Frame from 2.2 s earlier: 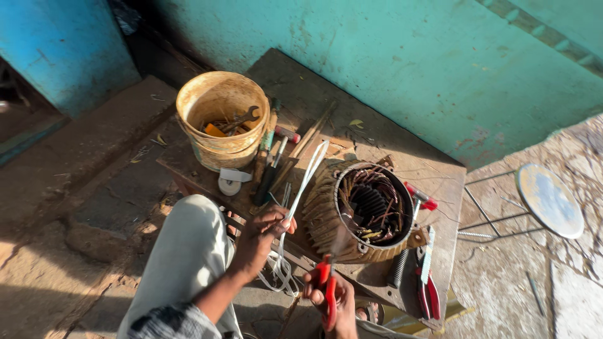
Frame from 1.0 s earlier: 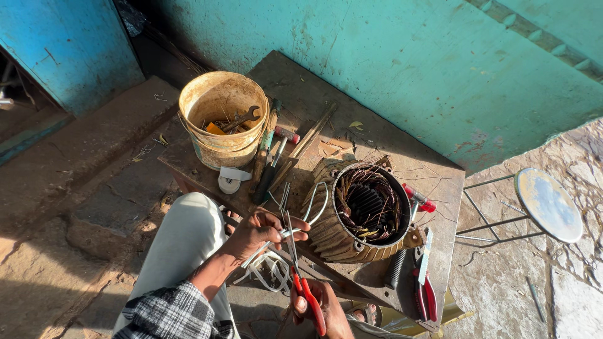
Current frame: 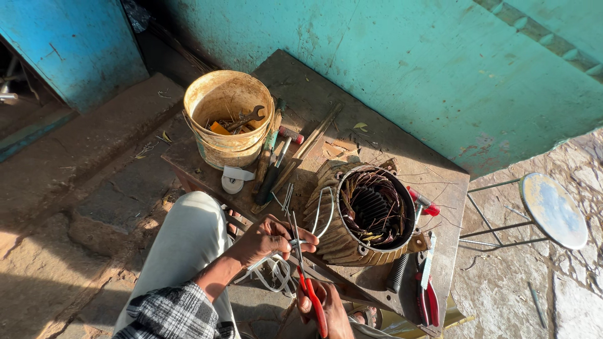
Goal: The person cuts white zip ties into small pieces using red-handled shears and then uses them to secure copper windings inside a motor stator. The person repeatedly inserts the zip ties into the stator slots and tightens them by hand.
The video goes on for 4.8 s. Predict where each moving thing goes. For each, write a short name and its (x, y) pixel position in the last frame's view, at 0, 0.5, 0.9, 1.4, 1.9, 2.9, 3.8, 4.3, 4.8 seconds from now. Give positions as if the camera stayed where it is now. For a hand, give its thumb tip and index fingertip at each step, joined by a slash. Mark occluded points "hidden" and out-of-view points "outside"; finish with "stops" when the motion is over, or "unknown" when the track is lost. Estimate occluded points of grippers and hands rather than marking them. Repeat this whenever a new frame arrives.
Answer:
red-handled scissors: (303, 278) (305, 277) (334, 280) (329, 263) (332, 259) (338, 258) (340, 254) (336, 256) (333, 255)
bunch of long white ties: (296, 242) (296, 247) (281, 253) (280, 254) (279, 228) (318, 259) (317, 254) (313, 257) (312, 255)
left hand: (284, 248)/(283, 254) (286, 253)/(295, 255) (281, 252)/(280, 257) (290, 246)/(290, 255) (288, 212)/(292, 217) (284, 198)/(276, 199) (307, 261)/(313, 260) (314, 259)/(315, 260) (315, 257)/(317, 261)
right hand: (302, 295)/(307, 285) (303, 296)/(304, 299) (309, 282)/(319, 261) (301, 278)/(303, 271) (309, 274)/(309, 272) (316, 273)/(316, 269) (316, 266)/(314, 261) (313, 268)/(311, 265) (310, 270)/(310, 264)

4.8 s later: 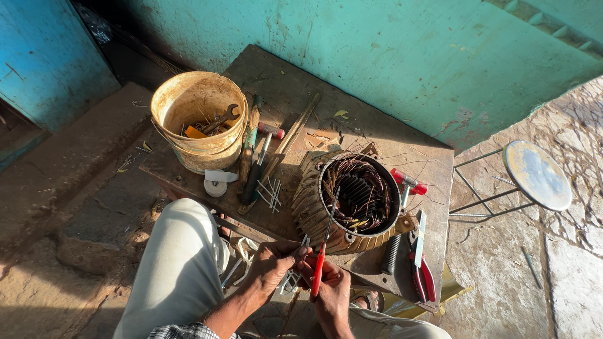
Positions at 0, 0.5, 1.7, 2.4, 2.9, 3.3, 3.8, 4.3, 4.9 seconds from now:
red-handled scissors: (323, 247) (324, 246) (341, 246) (329, 248) (333, 252) (337, 256) (341, 261) (338, 266) (301, 274)
bunch of long white ties: (301, 250) (303, 251) (312, 259) (306, 267) (303, 252) (300, 240) (296, 224) (292, 226) (277, 231)
left hand: (305, 252)/(308, 254) (298, 259)/(303, 255) (294, 271)/(304, 264) (286, 274)/(292, 261) (301, 250)/(299, 241) (329, 253)/(325, 247) (300, 237)/(312, 234) (291, 230)/(305, 231) (273, 233)/(274, 245)
right hand: (302, 264)/(301, 258) (302, 264)/(302, 258) (322, 262)/(324, 250) (320, 260)/(313, 254) unknown

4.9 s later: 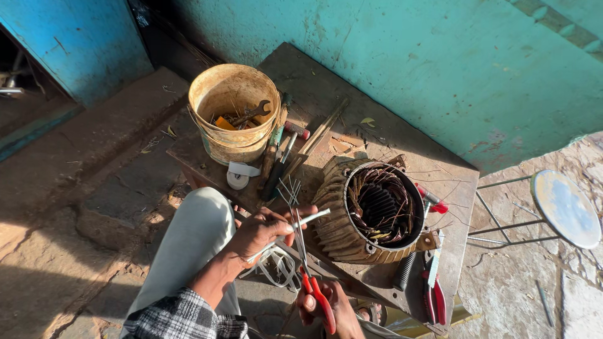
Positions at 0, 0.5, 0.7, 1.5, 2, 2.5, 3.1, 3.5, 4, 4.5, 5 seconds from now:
red-handled scissors: (307, 275) (311, 277) (312, 277) (313, 277) (314, 279) (319, 279) (331, 270) (337, 268) (336, 267) (479, 270) (429, 259)
bunch of long white ties: (290, 228) (296, 244) (297, 248) (296, 250) (297, 257) (270, 221) (284, 227) (295, 249) (291, 242) (291, 189) (301, 190)
left hand: (286, 229)/(286, 242) (293, 240)/(299, 250) (295, 244)/(305, 253) (300, 247)/(303, 257) (302, 253)/(306, 262) (270, 214)/(274, 216) (272, 222)/(284, 226) (290, 241)/(298, 246) (283, 234)/(292, 239) (298, 180)/(292, 184) (305, 175)/(296, 175)
right hand: (304, 297)/(302, 298) (306, 300)/(304, 299) (308, 299)/(308, 294) (314, 293)/(315, 286) (314, 299)/(313, 285) (355, 312)/(310, 303) (366, 296)/(326, 311) (375, 297)/(328, 310) (372, 295)/(340, 308) (465, 263)/(463, 266) (423, 263)/(428, 268)

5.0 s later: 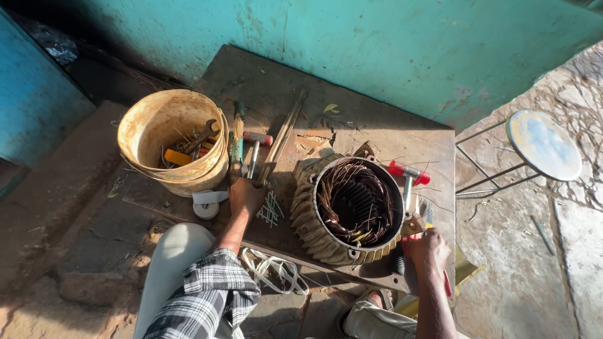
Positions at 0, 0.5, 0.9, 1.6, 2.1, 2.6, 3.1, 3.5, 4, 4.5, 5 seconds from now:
short white tie piece: hidden hidden hidden (370, 219) (369, 212) (380, 221) (375, 230) (376, 232) (377, 235) hidden hidden
left hand: (271, 185)/(263, 186) (251, 175)/(251, 176) (239, 179)/(241, 176) (373, 217)/(385, 201) (378, 212)/(387, 195) (385, 228)/(398, 216) (363, 234)/(375, 226) (376, 237)/(374, 228) (370, 238)/(373, 233) (257, 187)/(257, 188) (264, 193)/(252, 193)
right hand: (414, 237)/(420, 240) (442, 233)/(443, 226) (361, 231)/(366, 238) (369, 243)/(373, 228) (371, 235)/(372, 226) (386, 235)/(385, 220) (390, 232)/(390, 221) (387, 239)/(387, 226) (387, 234)/(388, 230) (378, 242)/(377, 233) (376, 240)/(376, 231)

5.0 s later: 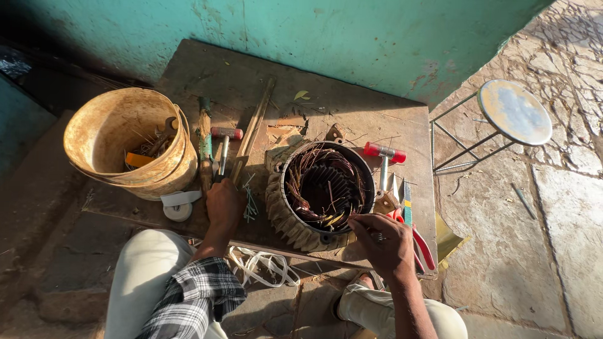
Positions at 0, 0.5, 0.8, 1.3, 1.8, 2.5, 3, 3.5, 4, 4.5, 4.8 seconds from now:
short white tie piece: hidden (240, 172) (275, 186) (402, 221) (376, 232) (372, 211) (375, 215) (417, 226) (416, 226) (373, 222) (347, 215)
left hand: (244, 191)/(231, 192) (242, 182)/(237, 182) (270, 198)/(272, 199) (325, 227)/(319, 212) (311, 203)/(311, 197) (323, 215)/(320, 205) (344, 220)/(347, 208) (344, 233)/(360, 215) (343, 233)/(361, 214) (340, 219)/(346, 201) (333, 213)/(340, 200)
right hand: (353, 226)/(353, 217) (350, 232)/(353, 220) (369, 238)/(371, 231) (406, 220)/(404, 218) (381, 225)/(383, 218) (372, 212)/(369, 204) (382, 217)/(390, 200) (416, 226)/(432, 211) (416, 226)/(431, 213) (364, 222)/(364, 214) (345, 221)/(348, 216)

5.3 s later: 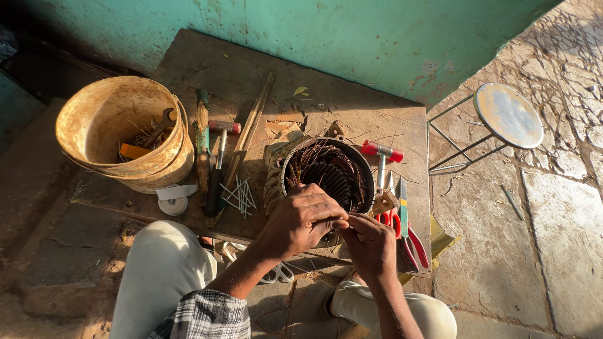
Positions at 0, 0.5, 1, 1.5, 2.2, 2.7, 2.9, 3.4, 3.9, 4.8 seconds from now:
short white tie piece: (345, 220) (333, 219) (341, 221) (312, 226) (315, 239) (308, 232) (314, 225) (324, 218) (329, 211) (341, 211)
left hand: (341, 224)/(342, 216) (331, 220)/(332, 214) (335, 220)/(339, 220) (305, 233)/(315, 226) (317, 234)/(325, 222) (317, 231)/(322, 218) (320, 222)/(322, 214) (319, 219)/(319, 212) (307, 199)/(305, 194) (333, 223)/(332, 213)
right hand: (338, 224)/(343, 216) (342, 229)/(337, 220) (342, 226)/(338, 216) (344, 222)/(340, 212) (345, 229)/(339, 220) (336, 232)/(335, 219) (336, 231)/(336, 219) (333, 228)/(331, 214) (333, 222)/(335, 215) (343, 235)/(336, 226)

